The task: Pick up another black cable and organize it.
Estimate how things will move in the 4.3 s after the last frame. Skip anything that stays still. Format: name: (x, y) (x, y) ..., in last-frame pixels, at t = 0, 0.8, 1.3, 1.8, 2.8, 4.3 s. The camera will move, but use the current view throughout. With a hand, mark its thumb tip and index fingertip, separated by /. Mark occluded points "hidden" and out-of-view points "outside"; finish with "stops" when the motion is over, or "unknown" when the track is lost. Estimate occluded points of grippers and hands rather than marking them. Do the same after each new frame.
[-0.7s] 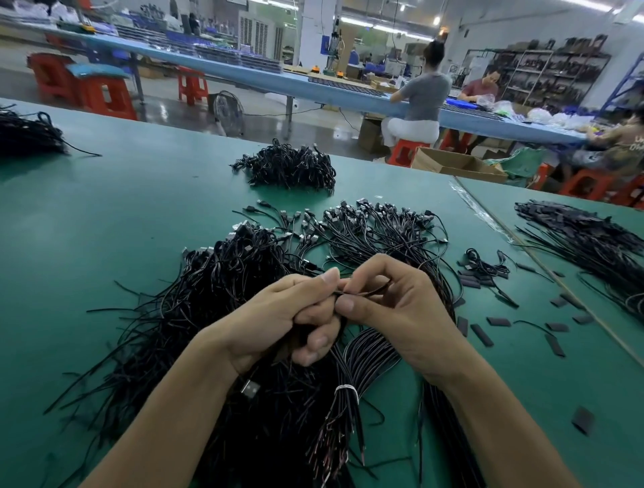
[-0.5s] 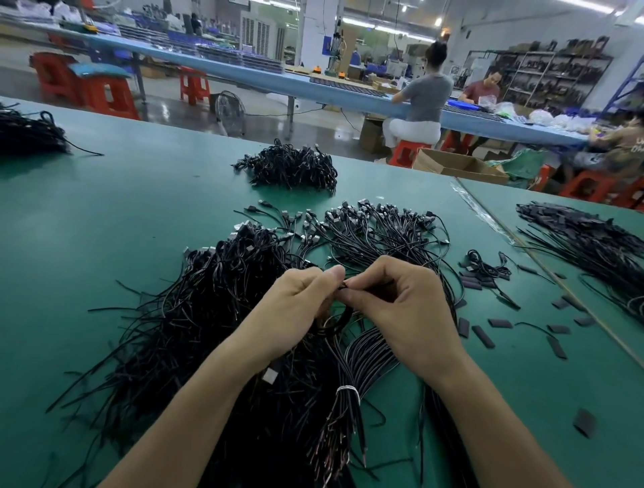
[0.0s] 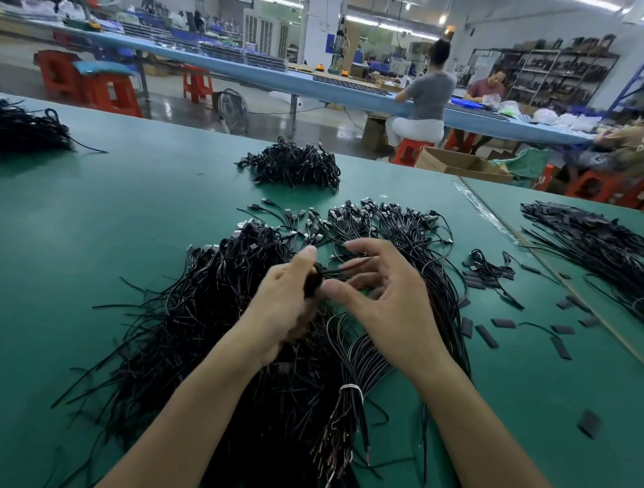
black USB cable: (312, 284) (286, 265) (341, 305) (358, 310) (330, 280) (333, 346)
black twist tie: hidden hidden (383, 243) (366, 248) (342, 269) hidden
left hand: (311, 245)/(324, 298) (273, 229)/(293, 284) (348, 284)/(336, 282) (362, 260)/(372, 238) (324, 243)/(357, 251) (365, 388)/(360, 369)
right hand: (323, 282)/(342, 254) (318, 334)/(322, 338) (373, 247)/(374, 238) (352, 253)/(347, 248) (332, 277)/(332, 264) (329, 342)/(326, 343)

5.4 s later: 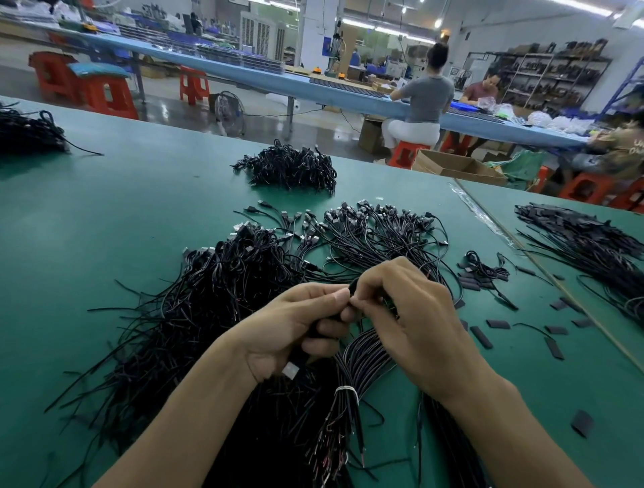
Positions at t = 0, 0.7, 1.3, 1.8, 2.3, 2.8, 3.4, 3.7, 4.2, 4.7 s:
black USB cable: (320, 327) (330, 328) (360, 269) (350, 293) (364, 275) (358, 302) (355, 273) (335, 289) (356, 273) (355, 282)
left hand: (357, 294)/(361, 309) (360, 297)/(369, 305) (353, 289)/(360, 263) (331, 250)/(360, 246) (364, 295)/(348, 275) (372, 288)/(355, 269) (334, 286)/(346, 278) (342, 261)/(358, 256) (379, 307)/(354, 260) (345, 304)/(352, 295)
right hand: (360, 300)/(364, 302) (362, 305)/(352, 302) (361, 282)/(375, 285) (348, 301)/(371, 291) (364, 286)/(394, 289) (356, 300)/(380, 300) (352, 285)/(384, 288) (335, 322)/(358, 312) (363, 300)/(376, 299) (347, 307)/(365, 306)

